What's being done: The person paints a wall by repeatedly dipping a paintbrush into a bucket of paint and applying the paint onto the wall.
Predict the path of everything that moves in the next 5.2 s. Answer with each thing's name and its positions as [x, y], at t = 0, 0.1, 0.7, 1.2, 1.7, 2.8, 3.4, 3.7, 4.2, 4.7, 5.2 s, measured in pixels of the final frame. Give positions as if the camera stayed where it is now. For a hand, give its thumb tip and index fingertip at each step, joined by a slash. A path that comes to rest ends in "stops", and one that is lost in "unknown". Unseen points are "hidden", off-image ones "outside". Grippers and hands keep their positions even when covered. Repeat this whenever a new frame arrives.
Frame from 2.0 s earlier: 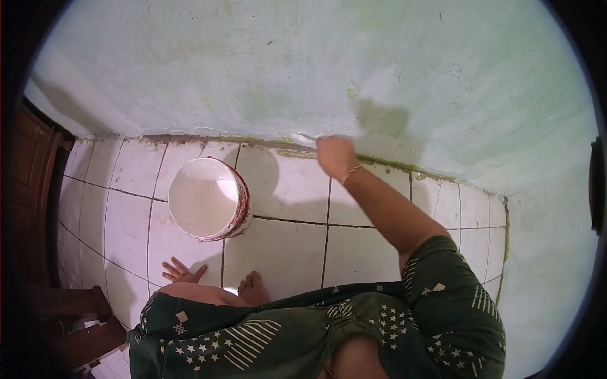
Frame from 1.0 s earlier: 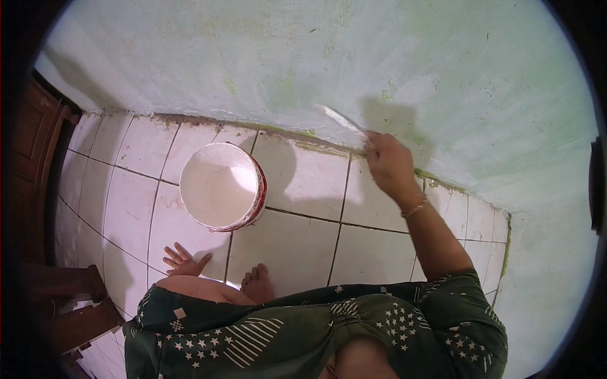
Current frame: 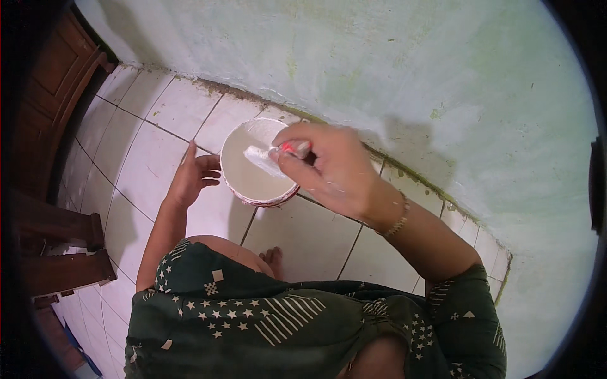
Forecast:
white paintbrush: [269, 159] [270, 163] [290, 157] [331, 160] [337, 186] [343, 184] [340, 180] [334, 187] [372, 146] [365, 132] [377, 143]
white and red paint bucket: [262, 163] [262, 163] [296, 166] [296, 169] [306, 175] [304, 168] [301, 169] [302, 168] [270, 165] [267, 168] [265, 168]
left hand: [194, 141]/[223, 161] [197, 138]/[222, 159] [268, 164]/[261, 159] [260, 164]/[255, 159] [278, 168]/[268, 163] [272, 166]/[264, 160] [266, 165]/[260, 158] [270, 163]/[261, 158] [226, 164]/[224, 164] [217, 161]/[222, 170] [174, 193]/[176, 197]
right hand: [283, 157]/[288, 149] [277, 160]/[282, 153] [292, 160]/[294, 152] [377, 155]/[370, 154] [364, 201]/[365, 196] [368, 206]/[367, 191] [364, 206]/[366, 190] [359, 207]/[360, 192] [377, 176]/[382, 172] [370, 147]/[374, 134] [383, 175]/[381, 156]

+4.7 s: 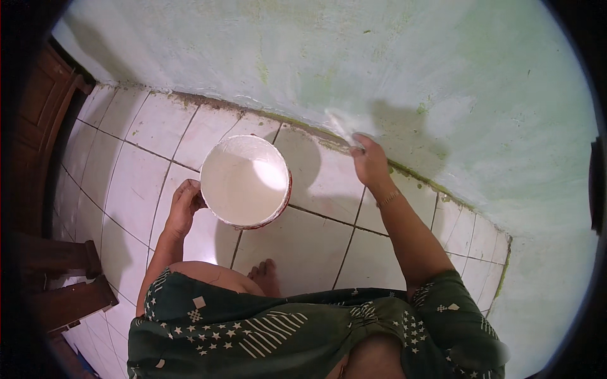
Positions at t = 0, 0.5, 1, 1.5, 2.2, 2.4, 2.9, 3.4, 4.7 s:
white paintbrush: [346, 131] [359, 143] [360, 105] [355, 115] [338, 109] [372, 92] [401, 96] [389, 131] [326, 110]
white and red paint bucket: [246, 182] [243, 182] [243, 182] [243, 182] [243, 182] [243, 182] [243, 182] [243, 182] [283, 189]
left hand: [195, 181]/[201, 189] [160, 215]/[163, 218] [176, 259]/[152, 257] unknown
right hand: [353, 146]/[356, 131] [368, 177]/[365, 156] [385, 162]/[374, 122] [367, 141]/[365, 129] [345, 124]/[344, 113] [389, 122]/[388, 106] [417, 112]/[415, 102] [395, 143]/[395, 142] [335, 116]/[339, 114]

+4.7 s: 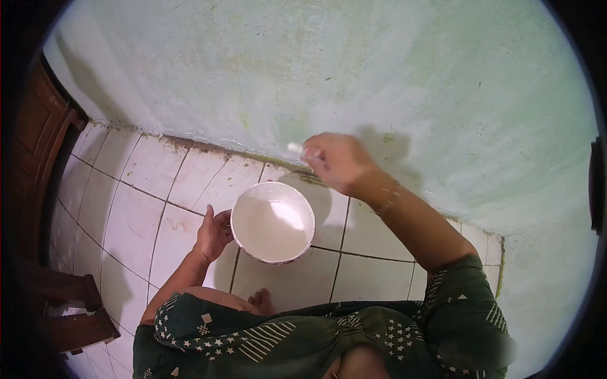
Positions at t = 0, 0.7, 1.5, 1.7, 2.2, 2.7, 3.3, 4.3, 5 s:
white paintbrush: [303, 152] [276, 148] [279, 154] [273, 119] [289, 147] [319, 163] [357, 157] [321, 80] [456, 23]
left hand: [210, 204]/[239, 212] [202, 233]/[206, 230] [207, 224]/[216, 225] [206, 228]/[216, 229] [209, 217]/[221, 220] [188, 206]/[207, 210] [187, 250]/[206, 249] [197, 268]/[191, 258] [454, 324]/[434, 293]
right hand: [311, 157]/[315, 154] [284, 153]/[286, 152] [284, 159]/[285, 157] [279, 120]/[280, 119] [294, 151]/[295, 152] [329, 178]/[326, 176] [369, 167]/[364, 163] [331, 97]/[326, 93] [465, 44]/[458, 36]

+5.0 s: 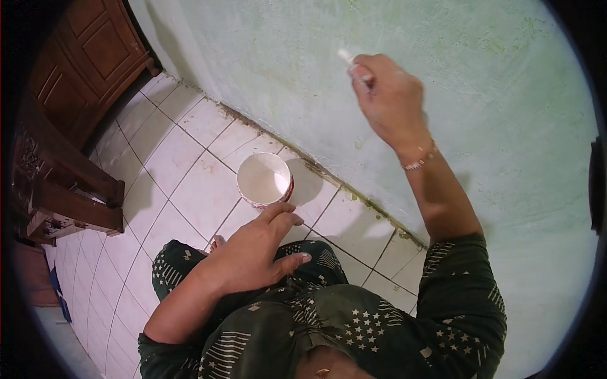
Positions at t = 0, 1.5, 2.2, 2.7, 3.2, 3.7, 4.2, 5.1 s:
white paintbrush: [353, 64] [440, 107] [375, 148] [348, 138] [336, 136] outside [339, 127] [326, 102]
left hand: [303, 257]/[296, 222] [278, 239]/[271, 214] [265, 244]/[259, 218] [264, 242]/[258, 217] [269, 240]/[262, 213] [267, 242]/[257, 216] [261, 246]/[253, 216] [260, 246]/[251, 216]
right hand: [357, 78]/[355, 73] [436, 132]/[435, 124] [376, 161]/[377, 153] [356, 147]/[356, 146] [350, 138]/[351, 137] [417, 28]/[409, 7] [326, 159]/[330, 155] [311, 136]/[314, 131]

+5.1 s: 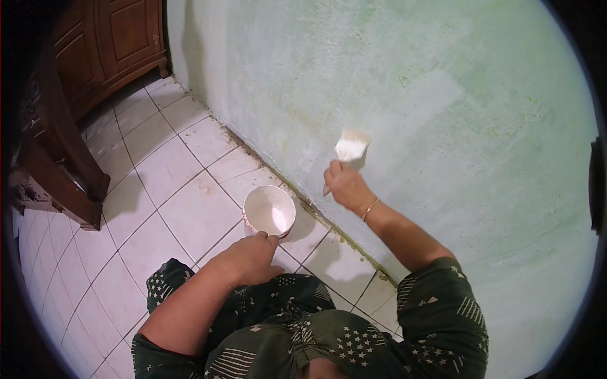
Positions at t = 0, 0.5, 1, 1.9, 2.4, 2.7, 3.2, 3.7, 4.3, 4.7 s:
white paintbrush: [348, 153] [459, 43] [366, 167] [396, 178] [505, 100] [485, 82] [411, 121] [438, 53] [403, 43] [389, 39]
left hand: [279, 272]/[269, 244] [279, 271]/[268, 245] [277, 271]/[267, 246] [276, 268]/[265, 243] [297, 278]/[287, 252] [319, 279]/[309, 253] [285, 252]/[274, 243] [260, 251]/[253, 234] [251, 244]/[247, 229] [250, 244]/[245, 229]
right hand: [329, 179]/[333, 175] [454, 42]/[454, 39] [360, 190]/[362, 189] [380, 208]/[383, 204] [499, 102]/[500, 101] [457, 108]/[460, 103] [413, 135]/[412, 136] [409, 75]/[419, 70] [406, 42]/[400, 41] [367, 65]/[375, 57]

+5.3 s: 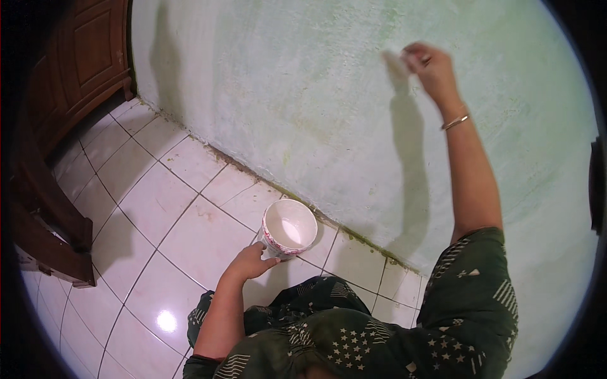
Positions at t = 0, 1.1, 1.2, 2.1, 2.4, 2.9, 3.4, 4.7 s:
white paintbrush: [409, 57] outside outside outside [324, 113] outside [364, 142] [470, 177]
left hand: [278, 262]/[264, 249] [278, 259]/[263, 247] [280, 259]/[265, 247] [278, 256]/[262, 242] [278, 254]/[262, 242] [278, 255]/[263, 242] [273, 252]/[257, 240] [252, 249]/[237, 241]
right hand: [408, 57]/[406, 53] outside outside outside [322, 133]/[321, 129] [419, 13]/[420, 8] [385, 146]/[380, 142] [468, 214]/[463, 206]

